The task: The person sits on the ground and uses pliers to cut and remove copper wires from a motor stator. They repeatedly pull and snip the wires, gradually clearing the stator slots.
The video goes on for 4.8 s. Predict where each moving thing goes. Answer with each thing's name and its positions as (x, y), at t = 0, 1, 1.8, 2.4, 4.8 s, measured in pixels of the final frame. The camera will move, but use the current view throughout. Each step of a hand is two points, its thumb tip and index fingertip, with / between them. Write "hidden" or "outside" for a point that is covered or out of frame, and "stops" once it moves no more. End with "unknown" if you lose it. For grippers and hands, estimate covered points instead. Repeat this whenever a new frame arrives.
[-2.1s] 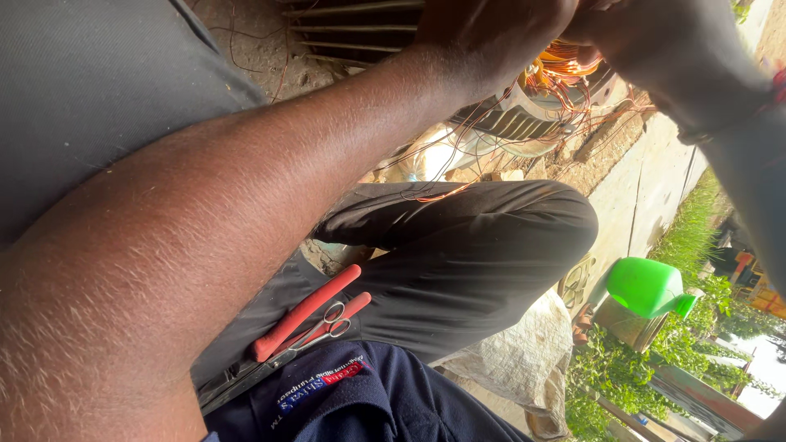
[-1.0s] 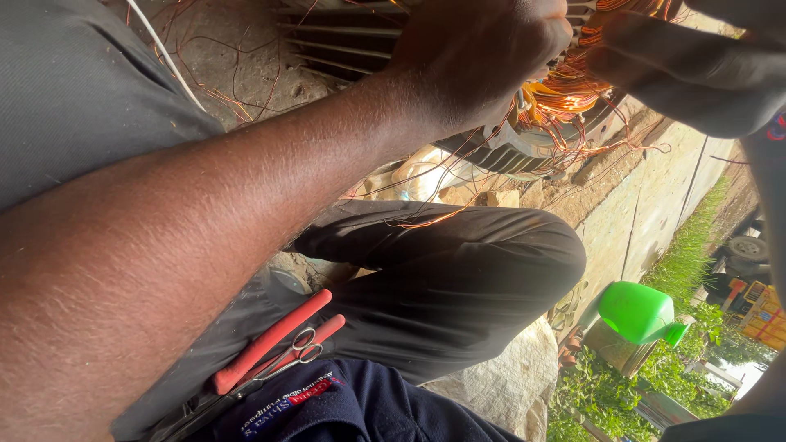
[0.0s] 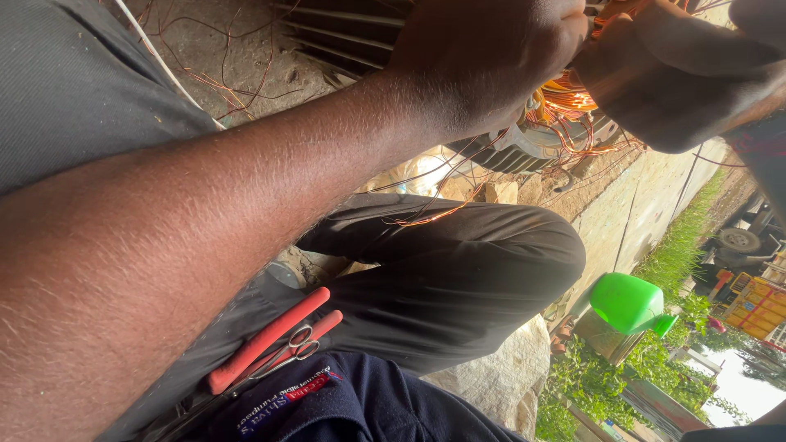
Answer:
red-handled pliers: (239, 371) (239, 371) (239, 371) (239, 371) (223, 354)
twisted copper wire ends: (595, 46) (593, 74) (602, 94) hidden hidden
left hand: (558, 38)/(539, 47) (562, 30)/(541, 38) (562, 46)/(552, 42) (554, 39)/(552, 40) (519, 86)/(503, 77)
right hand: (623, 9)/outside (674, 66)/(682, 52) (590, 98)/(587, 96) (626, 60)/(603, 43) (279, 409)/(291, 374)

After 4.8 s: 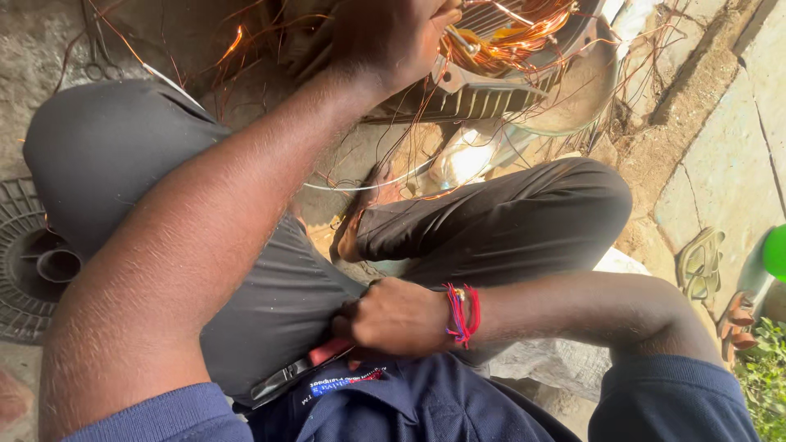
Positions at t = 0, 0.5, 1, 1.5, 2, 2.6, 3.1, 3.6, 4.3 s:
red-handled pliers: (327, 356) (590, 227) (638, 4) outside outside (589, 58) (599, 3) (596, 6) (552, 77)
twisted copper wire ends: hidden (476, 4) (480, 5) outside (492, 1) (488, 10) (502, 13) (509, 15) (485, 19)
left hand: (460, 17)/(442, 16) (463, 14)/(439, 19) (447, 13)/(437, 13) (453, 12)/(445, 11) (458, 2)/(448, 4) (439, 9)/(435, 16) (443, 9)/(445, 10) (447, 4)/(443, 12) (455, 6)/(449, 10)
right hand: (355, 359)/(362, 333) (610, 271)/(562, 230) (633, 46)/(647, 9) (590, 5)/outside outside (591, 87)/(587, 97) (607, 41)/outside (602, 36)/(622, 14) (564, 116)/(554, 124)

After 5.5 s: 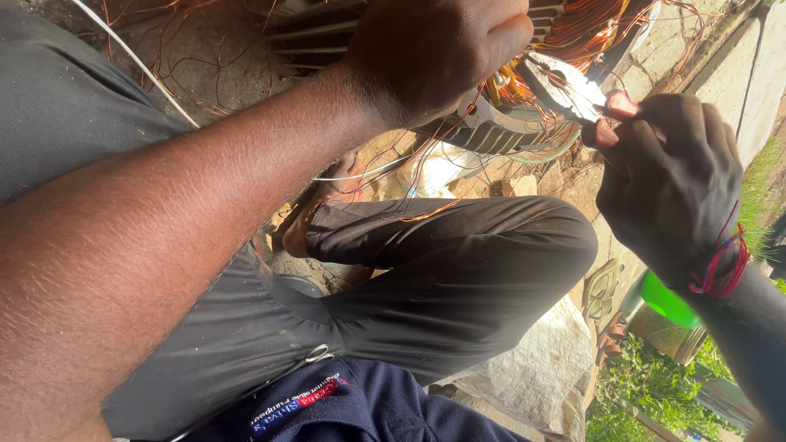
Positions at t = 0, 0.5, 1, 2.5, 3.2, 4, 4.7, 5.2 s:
red-handled pliers: (612, 119) (612, 122) (619, 110) (615, 127) (624, 105) (587, 168) (605, 144) (605, 110)
twisted copper wire ends: (540, 68) (544, 76) (549, 83) (547, 81) (542, 81) (515, 80) (532, 88) (545, 93)
left hand: (501, 39)/(496, 42) (494, 35)/(491, 39) (488, 33)/(493, 38) (487, 34)/(479, 45) (488, 37)/(485, 46) (488, 40)/(482, 51) (484, 50)/(476, 55) (481, 52)/(476, 59)
right hand: (601, 141)/(601, 139) (598, 153)/(606, 123) (628, 132)/(626, 113) (600, 153)/(604, 138) (625, 131)/(627, 102) (586, 197)/(578, 197) (589, 168)/(594, 145) (611, 139)/(613, 123)

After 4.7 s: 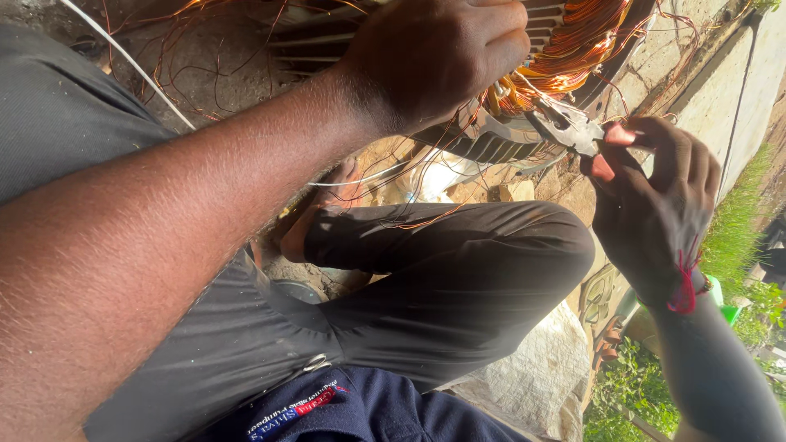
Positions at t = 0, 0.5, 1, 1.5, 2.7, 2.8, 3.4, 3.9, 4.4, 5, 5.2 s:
red-handled pliers: (612, 151) (611, 116) (616, 129) (588, 151) (621, 132) (616, 146) (651, 225) (621, 229) (616, 233) (612, 225) (618, 176)
twisted copper wire ends: (538, 93) (551, 98) (554, 94) (549, 91) (556, 107) (555, 102) (505, 49) (522, 69) (511, 33) (554, 31) (539, 4)
left hand: (489, 54)/(482, 59) (486, 55)/(481, 63) (490, 56)/(481, 62) (496, 47)/(479, 62) (493, 55)/(485, 61) (491, 54)/(482, 61) (476, 69)/(471, 38) (464, 55)/(453, 67) (448, 56)/(432, 67) (509, 45)/(503, 39) (508, 24)/(501, 24)
right hand: (595, 175)/(601, 151) (618, 146)/(620, 129) (606, 156)/(623, 146) (589, 189)/(581, 167) (626, 143)/(630, 139) (605, 172)/(611, 170) (612, 258)/(593, 238) (586, 256)/(565, 241) (583, 257)/(562, 244) (583, 250)/(567, 224) (589, 215)/(585, 194)

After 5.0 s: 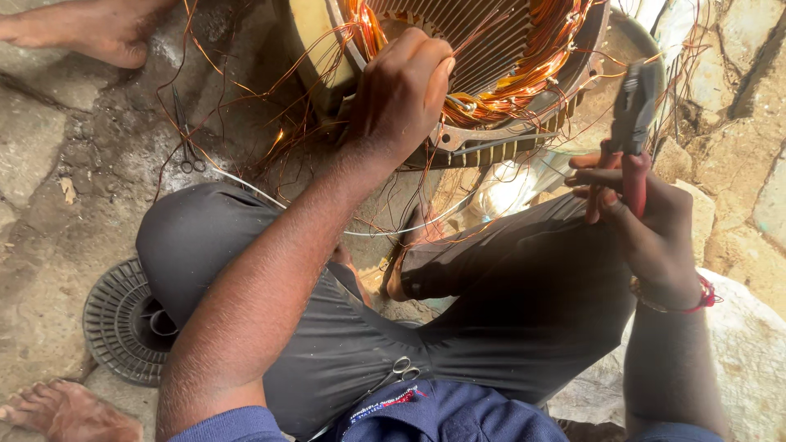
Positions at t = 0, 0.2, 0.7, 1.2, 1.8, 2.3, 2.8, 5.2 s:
red-handled pliers: (626, 157) (596, 110) (532, 72) (511, 62) (511, 63) (508, 69) (506, 72) (723, 287)
twisted copper wire ends: (476, 32) (460, 20) (457, 33) hidden hidden hidden hidden hidden
left hand: (448, 59)/(442, 57) (443, 45)/(441, 47) (449, 43)/(442, 50) (454, 44)/(446, 49) (437, 45)/(444, 48) (416, 54)/(436, 46) (473, 3)/(451, 16) unknown
right hand: (601, 191)/(583, 173) (582, 156)/(577, 139) (545, 112)/(540, 110) (521, 98)/(524, 105) (514, 103)/(527, 112) (509, 108)/(514, 102) (506, 113)/(523, 89) (706, 296)/(693, 291)

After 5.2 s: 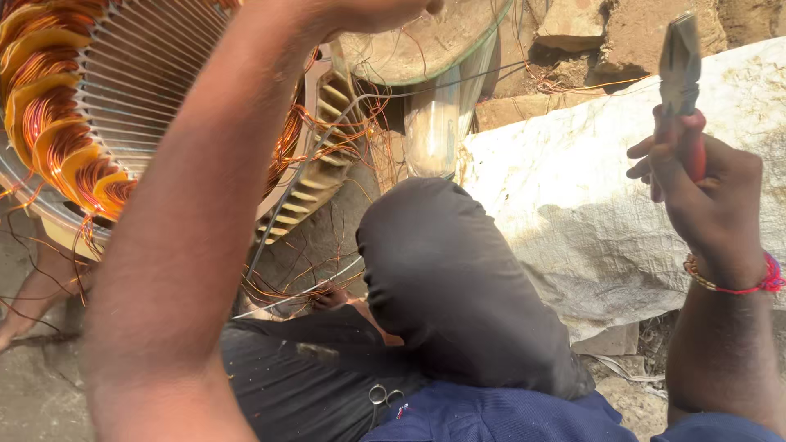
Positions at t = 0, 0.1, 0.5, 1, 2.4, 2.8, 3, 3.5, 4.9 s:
red-handled pliers: (678, 120) (699, 100) outside (120, 73) (311, 95) (157, 128) (165, 125) (230, 109) (261, 91)
twisted copper wire ends: hidden hidden (158, 199) (168, 174) (219, 162) (182, 175) (189, 176) (198, 162) (210, 152)
right hand: (659, 148)/(645, 146) (673, 136)/(656, 129) (382, 31)/(360, 29) (96, 55)/(109, 55) (346, 112)/(343, 113) (143, 104)/(99, 96) (122, 92)/(118, 86) (243, 109)/(250, 116) (292, 100)/(286, 104)

